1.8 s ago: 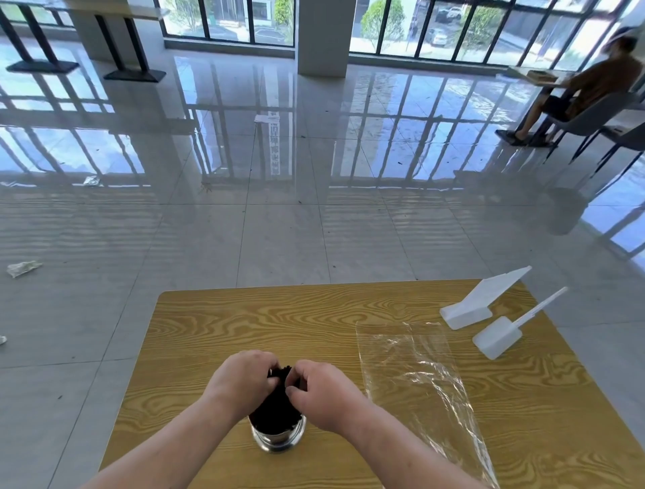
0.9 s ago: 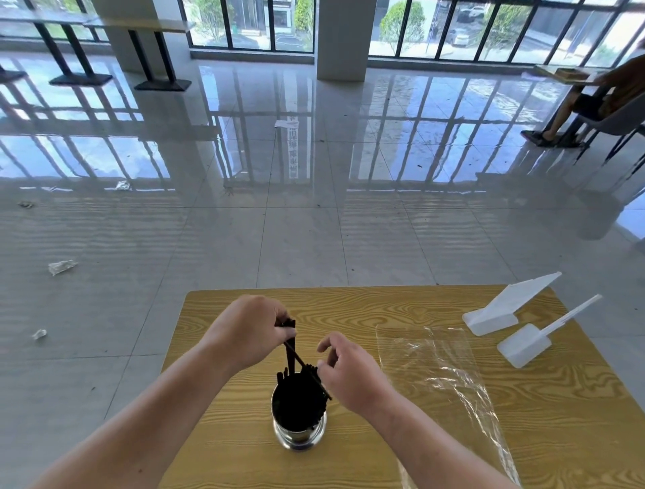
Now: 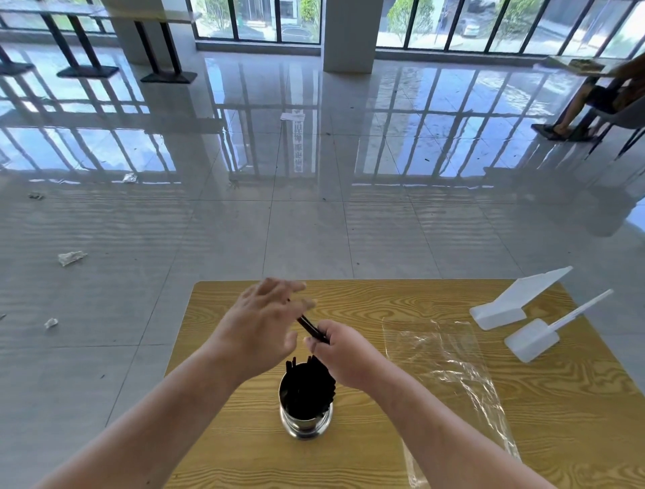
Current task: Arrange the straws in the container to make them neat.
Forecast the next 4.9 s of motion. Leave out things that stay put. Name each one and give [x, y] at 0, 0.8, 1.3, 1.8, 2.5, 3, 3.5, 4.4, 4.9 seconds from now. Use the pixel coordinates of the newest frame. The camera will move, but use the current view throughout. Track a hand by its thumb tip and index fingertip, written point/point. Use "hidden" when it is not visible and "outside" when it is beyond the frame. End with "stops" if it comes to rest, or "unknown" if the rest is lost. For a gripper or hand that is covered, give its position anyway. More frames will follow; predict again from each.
bunch of black straws: [317, 334] [333, 328] [314, 380] [321, 379] [302, 374] [302, 347] [301, 326] [310, 340] [339, 340]
left hand: [299, 333]/[312, 297] [321, 364]/[314, 343] [320, 421]/[307, 342] [330, 380]/[321, 360] [306, 353]/[300, 351] [309, 328]/[297, 331] [296, 308]/[289, 308] [304, 356]/[286, 372] [307, 379]/[292, 331]
right hand: [305, 338]/[309, 348] [324, 307]/[325, 337] [323, 370]/[326, 361] [330, 402]/[327, 378] [320, 371]/[318, 353] [296, 361]/[301, 331] [295, 337]/[300, 347] [333, 325]/[312, 324] [326, 331]/[339, 353]

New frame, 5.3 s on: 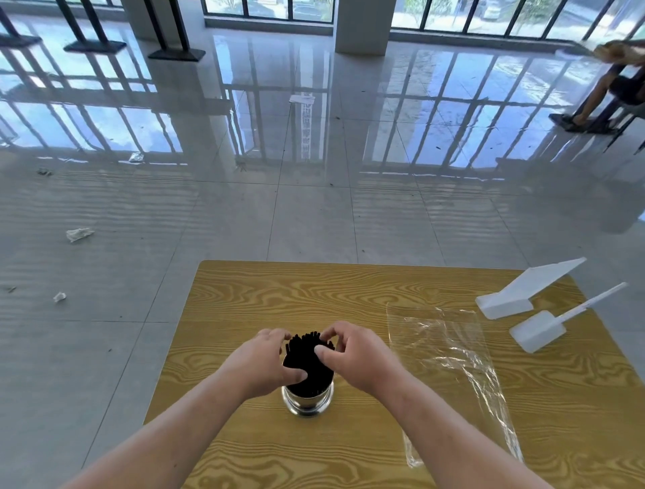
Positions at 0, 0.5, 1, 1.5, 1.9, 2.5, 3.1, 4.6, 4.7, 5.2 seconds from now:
bunch of black straws: [308, 359] [310, 359] [307, 354] [304, 327] [306, 315] [325, 321] [317, 313] [309, 359] stops
left hand: [306, 371]/[290, 330] [310, 351]/[307, 348] [309, 338]/[303, 334] [316, 305]/[305, 308] [308, 285]/[303, 281] [298, 325]/[327, 282] [311, 331]/[302, 346] [311, 352]/[305, 339] [310, 351]/[308, 342] [309, 334]/[305, 335]
right hand: [317, 348]/[321, 340] [317, 353]/[316, 348] [317, 344]/[321, 326] [287, 344]/[296, 321] [293, 325]/[298, 337] [304, 326]/[306, 330] [379, 268]/[317, 301] [315, 356]/[316, 347] [316, 356]/[314, 351] [321, 347]/[320, 338]

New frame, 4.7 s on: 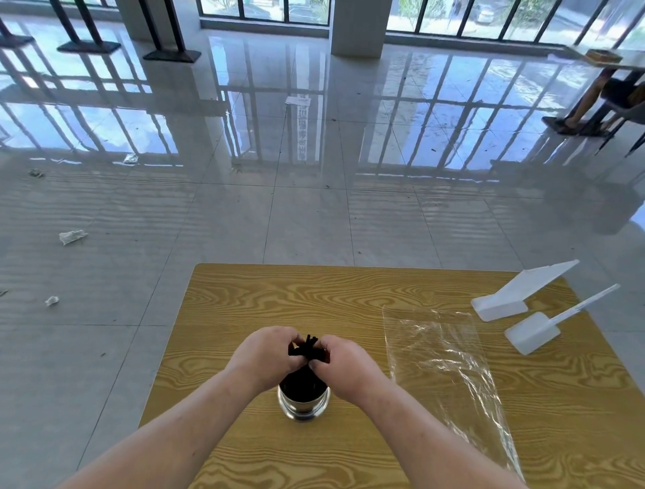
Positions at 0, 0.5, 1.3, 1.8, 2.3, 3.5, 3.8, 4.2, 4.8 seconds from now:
bunch of black straws: [306, 361] [304, 365] [308, 368] [306, 364] [298, 333] [354, 300] [301, 366] [302, 364] [300, 359]
left hand: [307, 355]/[304, 346] [305, 338]/[302, 339] [303, 349]/[303, 350] [304, 340]/[304, 339] [296, 313]/[294, 312] [297, 349]/[289, 331] [299, 404]/[275, 339] [301, 381]/[294, 357] [295, 342]/[288, 348]
right hand: [313, 360]/[310, 355] [318, 351]/[316, 341] [324, 360]/[318, 354] [324, 354]/[320, 349] [332, 345]/[325, 340] [340, 283]/[332, 308] [306, 352]/[315, 359] [313, 355]/[317, 352] [319, 351]/[319, 352]

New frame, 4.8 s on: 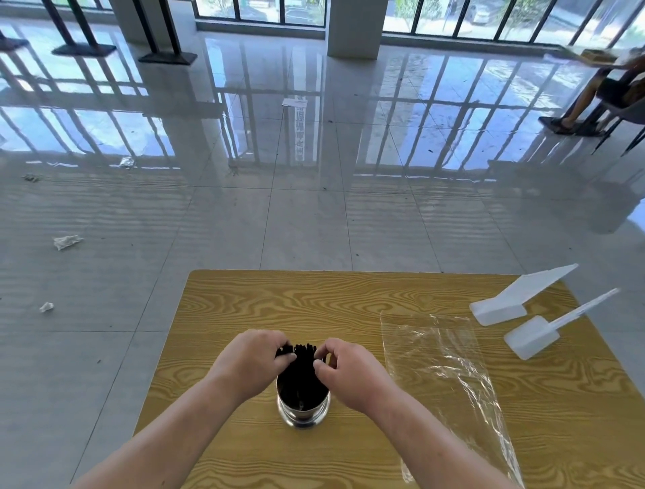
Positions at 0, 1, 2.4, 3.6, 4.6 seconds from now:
bunch of black straws: [296, 369] [301, 287] [305, 370] [296, 349] [288, 274]
left hand: [292, 351]/[284, 358] [274, 269]/[279, 273] [303, 369]/[297, 361] [303, 321]/[290, 329] [278, 247]/[270, 251]
right hand: [316, 361]/[316, 361] [295, 340]/[294, 335] [316, 373]/[317, 370] [320, 349]/[318, 356] [280, 331]/[271, 347]

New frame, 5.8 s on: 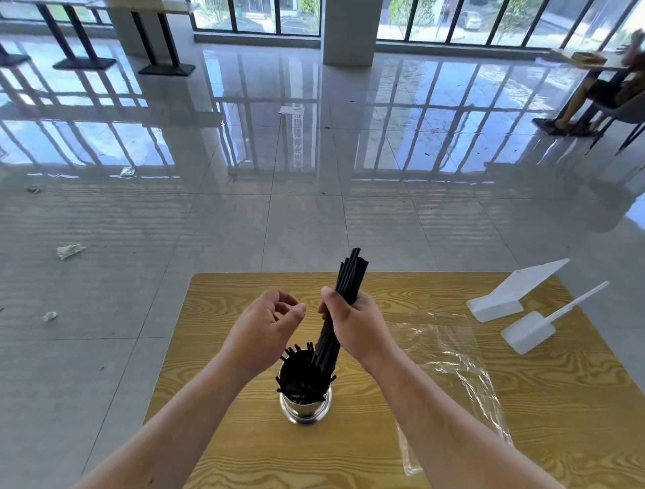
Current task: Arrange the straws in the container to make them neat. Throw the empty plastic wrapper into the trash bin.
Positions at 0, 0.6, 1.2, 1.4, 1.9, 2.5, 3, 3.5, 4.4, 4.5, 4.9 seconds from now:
bunch of black straws: [340, 311] [304, 376] [303, 374] [303, 373] [292, 340] [304, 277] [345, 312] [309, 370] stops
left hand: [302, 303]/[296, 306] [294, 345]/[288, 323] [290, 366]/[290, 366] [292, 354]/[293, 355] [289, 316]/[289, 317] [274, 263]/[273, 260] [303, 342]/[301, 340] [300, 330]/[294, 327] [431, 370]/[418, 341] [435, 381]/[419, 350] [427, 390]/[399, 363]
right hand: [323, 288]/[324, 317] [301, 358]/[305, 358] [314, 354]/[315, 347] [315, 355]/[315, 348] [323, 338]/[319, 342] [299, 320]/[305, 337] [331, 291]/[320, 318] [305, 341]/[310, 342] [450, 363]/[462, 342] [462, 368]/[475, 347] [478, 389]/[495, 370]

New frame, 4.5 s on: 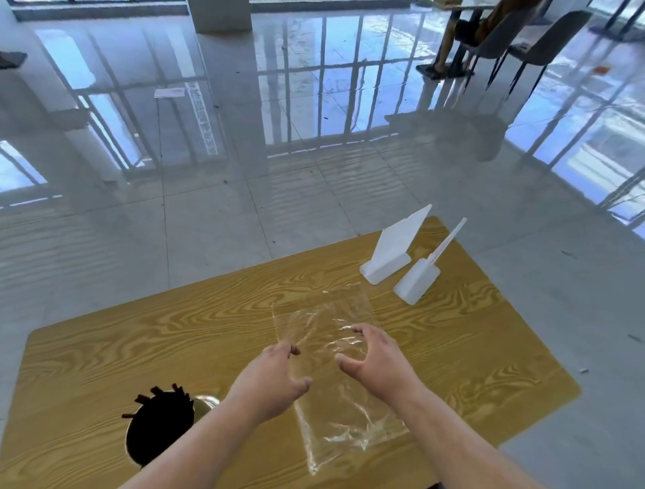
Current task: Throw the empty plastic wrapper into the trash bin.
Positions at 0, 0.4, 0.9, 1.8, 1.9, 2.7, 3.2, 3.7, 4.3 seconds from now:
clear plastic wrapper: [337, 375] [337, 375] [346, 364] [360, 370] [359, 372] [290, 403] [270, 437] [310, 462] [468, 363]
left hand: [313, 375]/[298, 344] [316, 382]/[291, 359] [321, 375]/[298, 363] [302, 369]/[297, 364] [302, 369]/[296, 357] [207, 335]/[210, 339] [173, 358]/[192, 364] [238, 365]/[241, 325] [392, 386]/[393, 346]
right hand: [336, 353]/[353, 323] [364, 363]/[383, 334] [373, 353]/[391, 334] [406, 360]/[402, 363] [407, 359]/[404, 366] [373, 347]/[356, 341] [364, 420]/[347, 420] [420, 457]/[419, 419] [527, 439]/[554, 448]

